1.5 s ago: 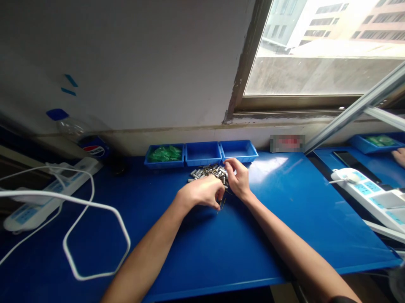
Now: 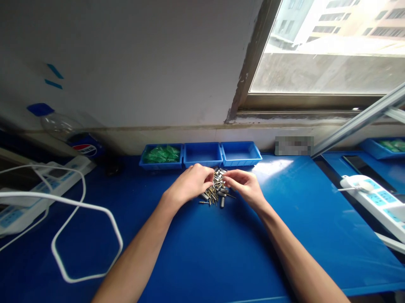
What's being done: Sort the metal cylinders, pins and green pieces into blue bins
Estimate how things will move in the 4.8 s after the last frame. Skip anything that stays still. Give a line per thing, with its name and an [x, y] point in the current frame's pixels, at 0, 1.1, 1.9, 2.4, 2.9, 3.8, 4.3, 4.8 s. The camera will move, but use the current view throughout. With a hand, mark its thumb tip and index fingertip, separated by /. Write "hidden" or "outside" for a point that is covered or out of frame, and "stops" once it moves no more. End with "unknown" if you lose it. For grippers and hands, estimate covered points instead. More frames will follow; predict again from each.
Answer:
thin dark pin: [231, 196] [231, 196] [231, 196] [231, 196] [231, 196] [229, 188] [226, 179] hidden
thin dark pin: hidden hidden [213, 181] [221, 176] hidden hidden hidden hidden
left hand: [213, 184]/[211, 186] [211, 184]/[211, 185] [202, 199]/[208, 196] [217, 180]/[217, 179] [220, 178]/[221, 178] [222, 182]/[226, 181] [220, 180]/[221, 183] [212, 178]/[213, 181]
right hand: [223, 179]/[223, 178] [229, 172]/[228, 168] [232, 170]/[231, 167] [225, 179]/[221, 179] [229, 177]/[228, 168] [230, 187]/[235, 189] [225, 183]/[227, 180] [228, 175]/[227, 174]

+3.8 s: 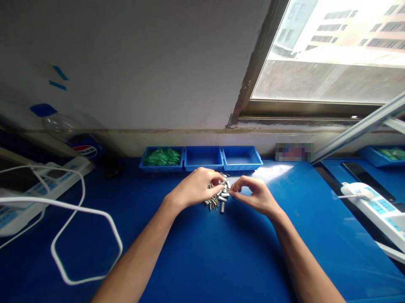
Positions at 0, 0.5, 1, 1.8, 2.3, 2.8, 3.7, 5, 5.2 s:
thin dark pin: [230, 193] [227, 184] hidden hidden hidden hidden hidden hidden hidden
thin dark pin: hidden hidden hidden [225, 179] [240, 156] hidden hidden hidden hidden
thin dark pin: hidden hidden hidden hidden hidden hidden [211, 179] [224, 178] [229, 175]
left hand: [223, 186]/[227, 186] [221, 184]/[221, 187] [213, 182]/[213, 185] [218, 182]/[216, 185] [220, 189]/[217, 191] [219, 182]/[221, 183] [209, 184]/[211, 181] [223, 180]/[221, 179] [216, 180]/[217, 180]
right hand: [231, 192]/[236, 194] [226, 188]/[228, 184] [229, 179]/[228, 179] [226, 184]/[224, 179] [237, 175]/[239, 162] [231, 179]/[230, 173] [234, 178]/[234, 164] [228, 182]/[227, 177] [232, 176]/[229, 172]

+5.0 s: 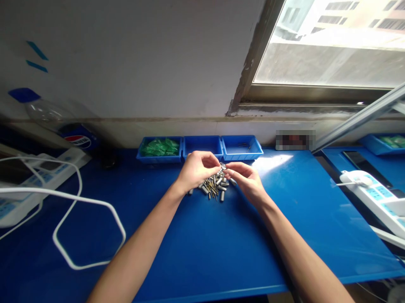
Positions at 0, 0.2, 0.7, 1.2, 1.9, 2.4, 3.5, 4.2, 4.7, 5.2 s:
thin dark pin: hidden hidden hidden hidden hidden [207, 165] [224, 168] hidden hidden hidden
left hand: [222, 170]/[221, 169] [215, 171]/[216, 171] [207, 172]/[214, 169] [206, 171]/[211, 165] [205, 168]/[212, 162] [204, 167]/[210, 165] [222, 169]/[223, 170] [207, 170]/[213, 167] stops
right hand: [227, 172]/[226, 167] [232, 166]/[229, 163] [232, 167]/[230, 161] [230, 168]/[228, 165] [235, 166]/[232, 161] [233, 166]/[232, 162] [228, 171]/[227, 167] [231, 169]/[230, 159] stops

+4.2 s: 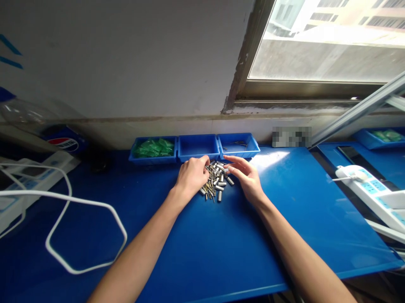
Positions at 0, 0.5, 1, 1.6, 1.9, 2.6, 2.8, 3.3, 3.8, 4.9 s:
thin dark pin: hidden hidden hidden hidden [206, 162] [222, 168] [224, 168] hidden hidden hidden
left hand: [204, 170]/[210, 167] [204, 170]/[210, 165] [201, 168]/[208, 166] [202, 163]/[208, 160] [203, 165]/[209, 163] [214, 171]/[220, 160] [210, 169]/[216, 160] [200, 166]/[206, 164] [201, 167]/[203, 169] [208, 167]/[210, 167]
right hand: [228, 167]/[227, 158] [227, 168]/[226, 160] [229, 168]/[227, 161] [230, 168]/[227, 161] [230, 168]/[226, 161] [224, 172]/[222, 167] [225, 170]/[223, 167] [229, 167]/[229, 158] [230, 167]/[228, 159] [231, 165]/[231, 156]

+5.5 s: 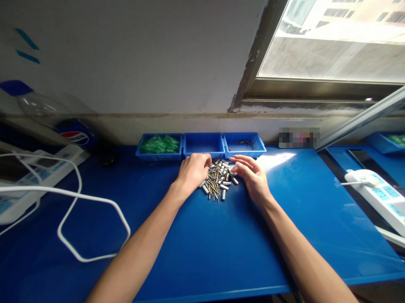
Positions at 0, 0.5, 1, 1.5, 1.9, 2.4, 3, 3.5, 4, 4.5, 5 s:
thin dark pin: [209, 164] [221, 161] [231, 167] hidden hidden hidden hidden hidden hidden hidden hidden
thin dark pin: hidden hidden hidden hidden [210, 166] [222, 158] hidden hidden hidden hidden hidden
thin dark pin: hidden hidden hidden hidden hidden hidden hidden [215, 165] [225, 165] hidden hidden
left hand: [206, 167]/[212, 166] [221, 165]/[225, 160] [215, 171]/[217, 167] [205, 168]/[214, 164] [205, 169]/[212, 167] [222, 163]/[224, 156] [210, 170]/[214, 166] [212, 168]/[219, 167] [218, 166]/[227, 156] [211, 171]/[218, 164] [209, 169]/[222, 161]
right hand: [237, 163]/[235, 158] [233, 166]/[232, 159] [231, 167]/[230, 164] [236, 164]/[235, 157] [237, 164]/[234, 159] [228, 170]/[228, 165] [237, 164]/[241, 150] [236, 164]/[236, 159] [229, 170]/[227, 165] [235, 166]/[232, 158] [237, 163]/[233, 158]

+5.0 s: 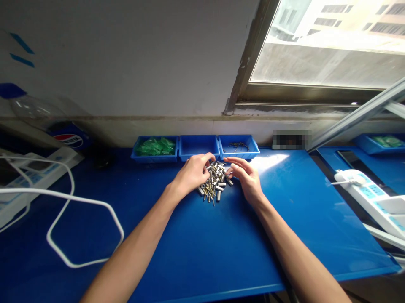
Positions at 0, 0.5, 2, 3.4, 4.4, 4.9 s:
thin dark pin: [209, 167] [220, 165] hidden hidden hidden hidden
thin dark pin: hidden hidden hidden [208, 167] [221, 168] hidden
left hand: [205, 170]/[217, 162] [221, 168]/[220, 159] [209, 166]/[218, 158] [204, 171]/[214, 166] [217, 171]/[218, 161] [203, 171]/[211, 168]
right hand: [231, 164]/[227, 160] [224, 171]/[222, 166] [229, 168]/[227, 162] [229, 168]/[228, 160] [225, 173]/[223, 168] [230, 166]/[230, 156]

